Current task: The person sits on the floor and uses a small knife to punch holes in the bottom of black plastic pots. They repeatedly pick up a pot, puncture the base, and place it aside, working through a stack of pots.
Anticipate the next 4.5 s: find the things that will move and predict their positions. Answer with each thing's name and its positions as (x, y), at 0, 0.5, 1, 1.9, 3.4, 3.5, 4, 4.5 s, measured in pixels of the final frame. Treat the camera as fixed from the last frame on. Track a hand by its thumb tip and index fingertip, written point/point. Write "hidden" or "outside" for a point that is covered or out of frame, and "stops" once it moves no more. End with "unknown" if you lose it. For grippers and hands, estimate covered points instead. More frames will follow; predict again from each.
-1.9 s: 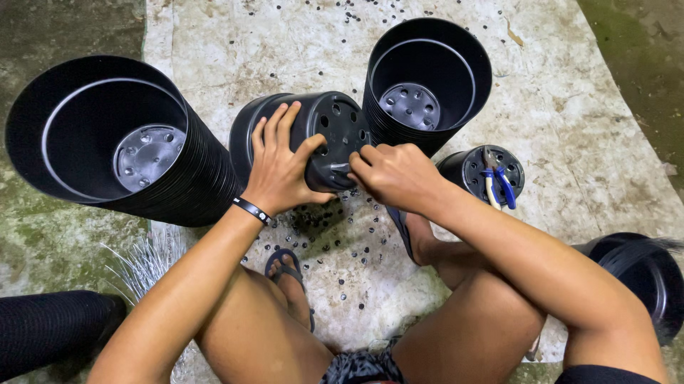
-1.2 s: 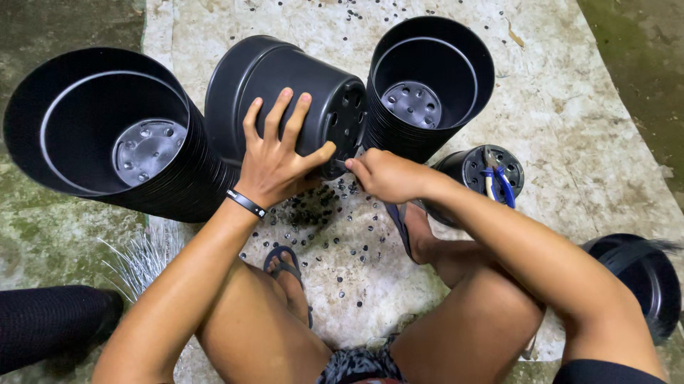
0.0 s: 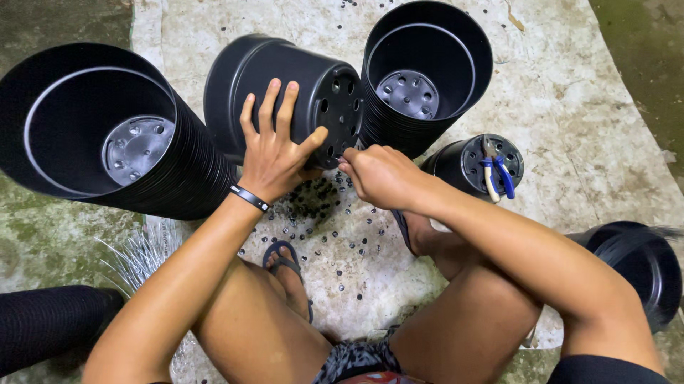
black plastic pot: (283, 100) (287, 99) (299, 92) (447, 26) (428, 64) stops
black plastic pot: (90, 124) (90, 124) (90, 124) (95, 122) (314, 108) (324, 134) (327, 148) (308, 135)
small knife: (340, 160) (343, 152) (398, 96) (442, 55) hidden hidden (379, 122) (385, 123)
left hand: (317, 165)/(324, 132) (323, 167)/(317, 126) (325, 162)/(258, 104) (156, 173)/(151, 174) (306, 166)/(227, 86) (322, 196)/(261, 73) (341, 200)/(301, 91) (331, 199)/(319, 103)
right hand: (343, 167)/(355, 171) (352, 151)/(348, 175) (375, 99)/(367, 102) (439, 77)/(455, 56) (358, 163)/(394, 66) (354, 184)/(377, 72) (365, 198)/(376, 102) (389, 134)/(391, 121)

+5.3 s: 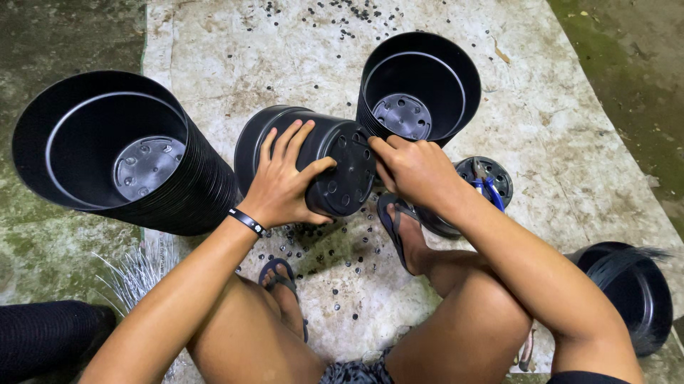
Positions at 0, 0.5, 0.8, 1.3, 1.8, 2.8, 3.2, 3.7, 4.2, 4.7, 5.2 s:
black plastic pot: (306, 160) (305, 159) (301, 152) (296, 143) (298, 142) (302, 156) (307, 163) (313, 163) (295, 141) (294, 137) (299, 142)
small knife: (369, 142) (365, 142) (358, 142) (356, 158) (356, 156) (359, 156) (379, 150) (381, 148) (372, 151) stops
left hand: (325, 223)/(333, 163) (325, 221)/(333, 161) (322, 220)/(337, 168) (314, 213)/(335, 172) (323, 181)/(338, 168) (315, 225)/(344, 162) (324, 216)/(327, 141) (326, 214)/(319, 153) (320, 189)/(331, 174) (322, 202)/(332, 167) (315, 216)/(328, 172)
right hand: (379, 163)/(372, 142) (377, 161)/(373, 142) (378, 165)/(359, 136) (360, 161)/(353, 158) (357, 162)/(353, 163) (358, 157)/(357, 173) (378, 160)/(381, 153) (391, 155)/(399, 152) (376, 152)/(385, 158) (371, 154)/(381, 155) (367, 149)/(368, 161)

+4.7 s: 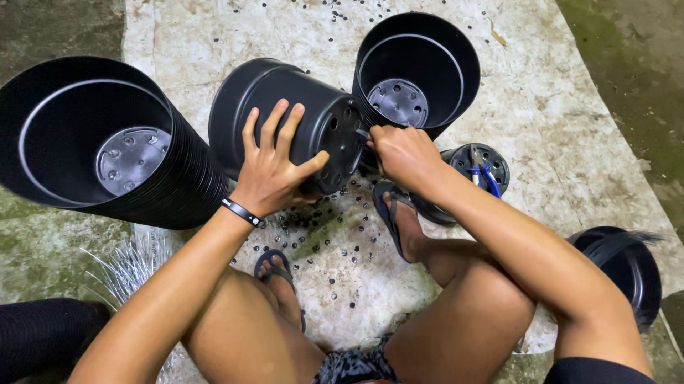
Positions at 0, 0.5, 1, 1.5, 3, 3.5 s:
black plastic pot: (286, 126) (292, 130) (295, 146) (283, 129) (287, 131) (280, 124)
small knife: (364, 134) (366, 135) (362, 137) (362, 138) (360, 153) (354, 154)
left hand: (317, 192)/(327, 156) (310, 207)/(322, 161) (318, 210)/(321, 155) (313, 184)/(323, 160) (314, 189)/(293, 130) (313, 194)/(306, 143)
right hand: (367, 142)/(377, 143) (363, 137)/(364, 150) (367, 143)/(377, 135) (356, 126)/(364, 159) (366, 158)/(381, 160) (381, 169)/(375, 151)

